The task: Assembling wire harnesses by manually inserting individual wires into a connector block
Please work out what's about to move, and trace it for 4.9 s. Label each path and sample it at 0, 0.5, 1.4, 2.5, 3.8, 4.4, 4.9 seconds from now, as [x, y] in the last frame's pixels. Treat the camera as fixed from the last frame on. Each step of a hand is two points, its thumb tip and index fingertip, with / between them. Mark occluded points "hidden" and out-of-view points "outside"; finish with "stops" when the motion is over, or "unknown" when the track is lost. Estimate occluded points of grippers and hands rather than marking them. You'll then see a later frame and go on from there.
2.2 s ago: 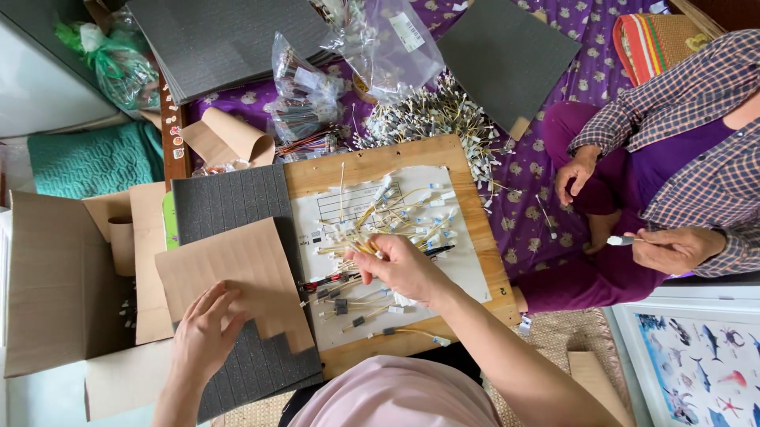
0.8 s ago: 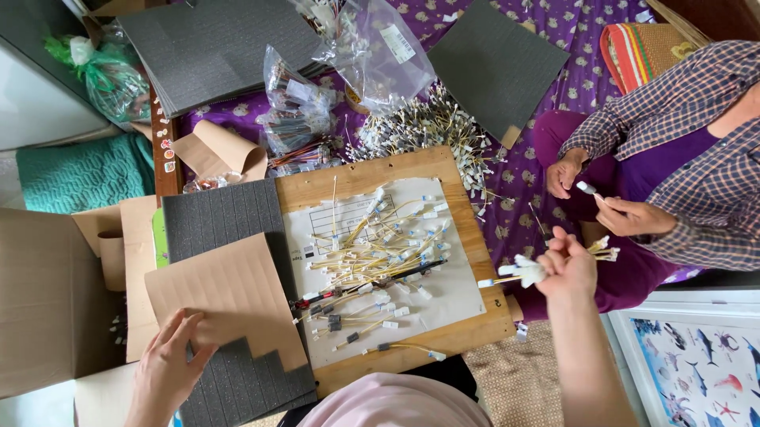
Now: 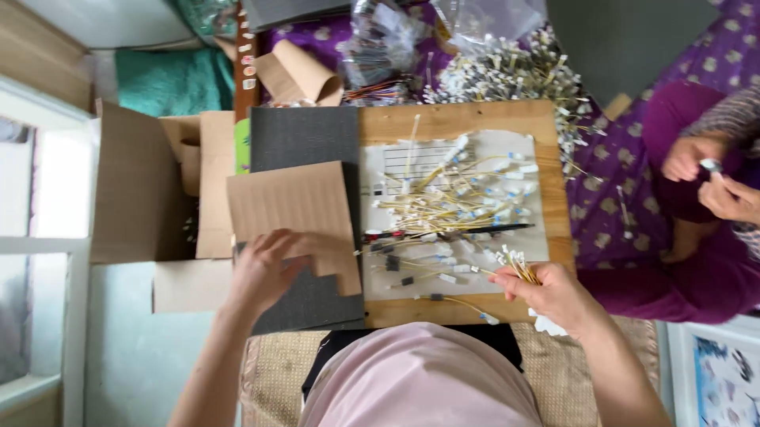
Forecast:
bundle of yellow wires with white connectors: [527, 278] [432, 229] [409, 227] [412, 223] [451, 245] [454, 236] [510, 200]
small gray foam pad: hidden hidden hidden [377, 244] [405, 247] [404, 257] hidden
single yellow wire with white connectors: hidden hidden hidden hidden [407, 251] [408, 257] [379, 263]
left hand: [305, 259]/[305, 235] [307, 278]/[310, 272] [306, 287]/[295, 272] [381, 238]/[381, 253] [369, 231]/[393, 220] [410, 276]/[406, 221] [385, 262]/[389, 251]
right hand: [494, 270]/[499, 284] [399, 245]/[397, 236] [389, 244]/[391, 239] [394, 241]/[392, 231] [426, 262]/[427, 261] [418, 260]/[421, 255] [496, 173]/[472, 180]

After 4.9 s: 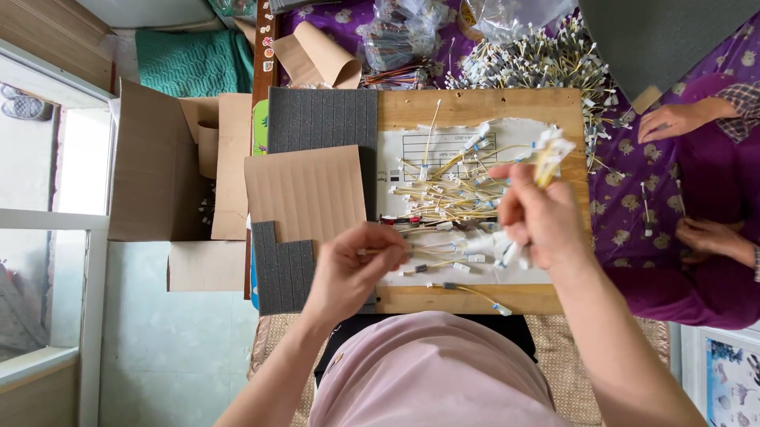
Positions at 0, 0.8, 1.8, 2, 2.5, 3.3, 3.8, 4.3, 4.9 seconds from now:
bundle of yellow wires with white connectors: [534, 192] [558, 181] [427, 213] [431, 216] [433, 222] [428, 224] [430, 222] [430, 222] [447, 221]
small gray foam pad: hidden hidden hidden hidden hidden [402, 239] [399, 236] [400, 233] [395, 215]
single yellow wire with white connectors: [398, 250] [425, 254] hidden hidden hidden hidden hidden hidden hidden
left hand: [404, 249]/[408, 239] [438, 259]/[456, 271] [270, 249]/[274, 225] [275, 246]/[272, 227] [275, 250]/[255, 239] [399, 253]/[395, 249] [400, 247]/[396, 247] [396, 228]/[391, 239] [355, 213]/[402, 224]
right hand: [522, 163]/[496, 170] [556, 148]/[536, 139] [409, 224]/[411, 216] [410, 232]/[412, 223] [417, 229]/[410, 221] [414, 230]/[405, 219] [417, 228]/[404, 220] [416, 227]/[403, 219] [417, 229]/[420, 234]

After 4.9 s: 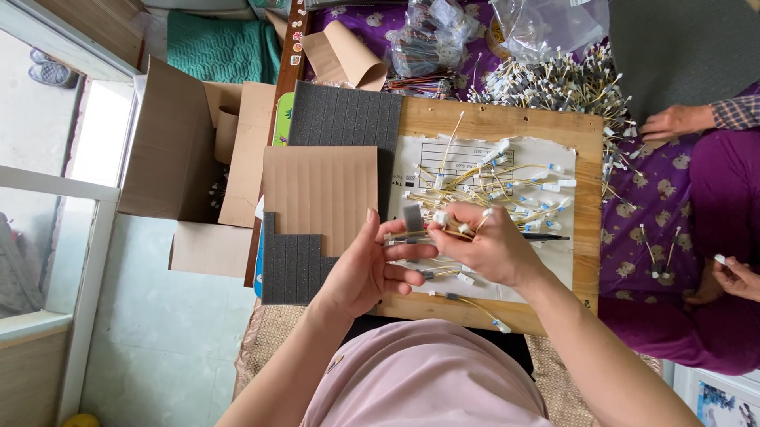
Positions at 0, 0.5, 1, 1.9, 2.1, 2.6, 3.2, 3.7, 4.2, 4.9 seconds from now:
bundle of yellow wires with white connectors: [463, 230] [473, 242] [474, 240] [438, 223] [416, 221] [440, 222] [444, 221] [446, 217] [464, 228] [464, 239]
small gray foam pad: [412, 218] [419, 237] [421, 247] hidden hidden hidden hidden hidden hidden hidden
left hand: [373, 211]/[417, 228] [409, 236]/[415, 223] [426, 260]/[418, 211] [328, 255]/[334, 231] [321, 256]/[327, 246] [322, 261]/[305, 247] [411, 242]/[403, 250] [412, 232]/[405, 248] [400, 224]/[424, 229] [387, 216]/[402, 202]
right hand: [432, 234]/[435, 239] [436, 244]/[433, 245] [434, 246]/[439, 252] [410, 231]/[411, 224] [401, 226]/[406, 222] [421, 234]/[420, 227] [419, 234]/[423, 225] [422, 229]/[426, 221] [431, 247]/[437, 238] [435, 252]/[442, 250]

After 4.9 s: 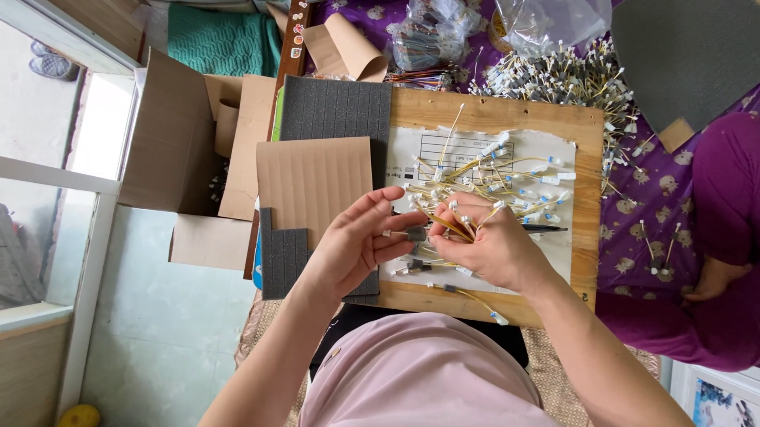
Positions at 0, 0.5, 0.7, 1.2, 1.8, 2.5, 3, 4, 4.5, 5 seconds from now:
bundle of yellow wires with white connectors: [463, 229] [460, 231] [456, 229] [463, 218] [462, 207] [438, 208] [429, 207] [434, 207] [438, 209] [442, 208]
small gray foam pad: hidden hidden hidden hidden hidden hidden [324, 221] [373, 219] [409, 231] [410, 226]
left hand: [387, 205]/[402, 191] [407, 232]/[401, 195] [412, 233]/[400, 193] [416, 245]/[421, 198] [322, 239]/[332, 229] [306, 259]/[288, 254] [326, 229]/[316, 228] [360, 223]/[357, 215] [404, 236]/[401, 241] [404, 230]/[400, 238]
right hand: [434, 242]/[441, 240] [430, 242]/[435, 241] [426, 240]/[436, 240] [421, 232]/[426, 236] [435, 203]/[428, 198] [405, 210]/[412, 218] [399, 200]/[395, 214] [406, 203]/[413, 224] [420, 216]/[412, 212] [424, 218]/[413, 212]

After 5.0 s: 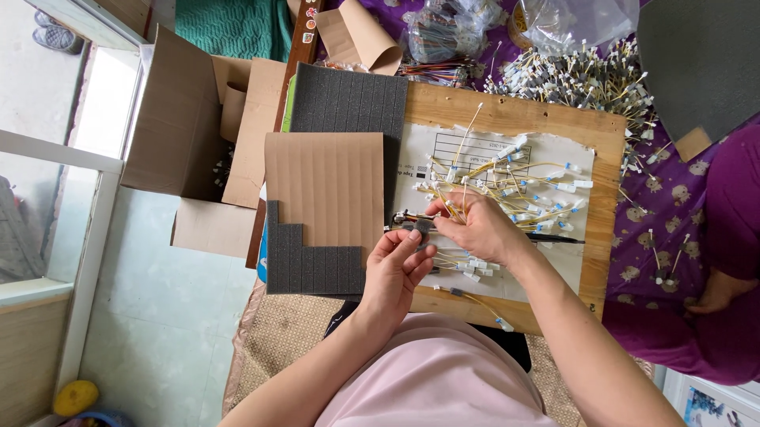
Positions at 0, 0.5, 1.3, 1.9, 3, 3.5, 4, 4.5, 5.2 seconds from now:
bundle of yellow wires with white connectors: [456, 212] [462, 215] [480, 229] [479, 226] [438, 214] [453, 215] [454, 214] [465, 217] [463, 227]
small gray foam pad: [422, 229] [423, 225] [427, 227] [428, 234] [420, 295] stops
small gray foam pad: hidden hidden hidden hidden hidden [388, 235] [421, 226] [421, 230] [421, 236]
left hand: [416, 233]/[411, 240] [425, 232]/[427, 254] [416, 221]/[412, 194] [432, 250]/[415, 180] [299, 250]/[302, 225] [383, 244]/[368, 233] [421, 230]/[415, 237] [393, 219]/[423, 235] [427, 252]/[426, 227]
right hand: [438, 223]/[427, 215] [433, 222]/[439, 222] [444, 234]/[447, 231] [436, 240]/[439, 237] [418, 219]/[421, 217] [438, 232]/[434, 224] [439, 230]/[432, 223] [437, 230]/[438, 230] [435, 236]/[435, 236]

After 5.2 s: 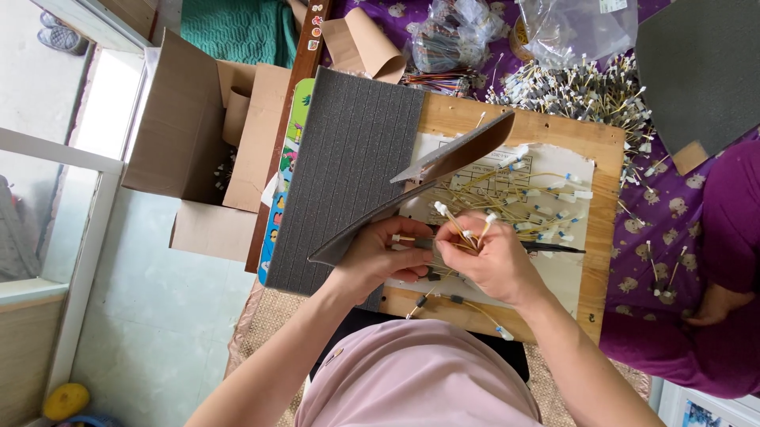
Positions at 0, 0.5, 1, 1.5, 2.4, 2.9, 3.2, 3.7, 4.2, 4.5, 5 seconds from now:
bundle of yellow wires with white connectors: [468, 235] [464, 230] [463, 258] [455, 246] [465, 229] [451, 224] [461, 236] [471, 239] [487, 238] [492, 230] [490, 238]
brown backing sheet with gray foam pads: [410, 192] [410, 192] [410, 192] [410, 192] [375, 171] [339, 182] [342, 161] [363, 151] [346, 169] [361, 214] [353, 218]
small gray foam pad: [424, 243] [427, 245] [416, 257] [409, 267] [397, 282] [397, 282] [397, 282] [397, 282] [397, 282] hidden hidden
left hand: [432, 259]/[431, 234] [432, 261]/[429, 204] [413, 246]/[416, 224] [423, 260]/[424, 204] [338, 180]/[333, 153] [291, 187]/[261, 151] [296, 175]/[277, 140] [321, 133]/[311, 130] [285, 141]/[279, 148] [323, 201]/[304, 168] [299, 215]/[308, 192]
right hand: [440, 243]/[440, 243] [440, 246]/[443, 248] [434, 260]/[428, 255] [427, 250]/[430, 248] [452, 247]/[444, 245] [435, 231]/[429, 248] [447, 245]/[445, 257] [466, 244]/[461, 264] [476, 239]/[463, 231] [477, 230]/[467, 220] [469, 238]/[466, 234]

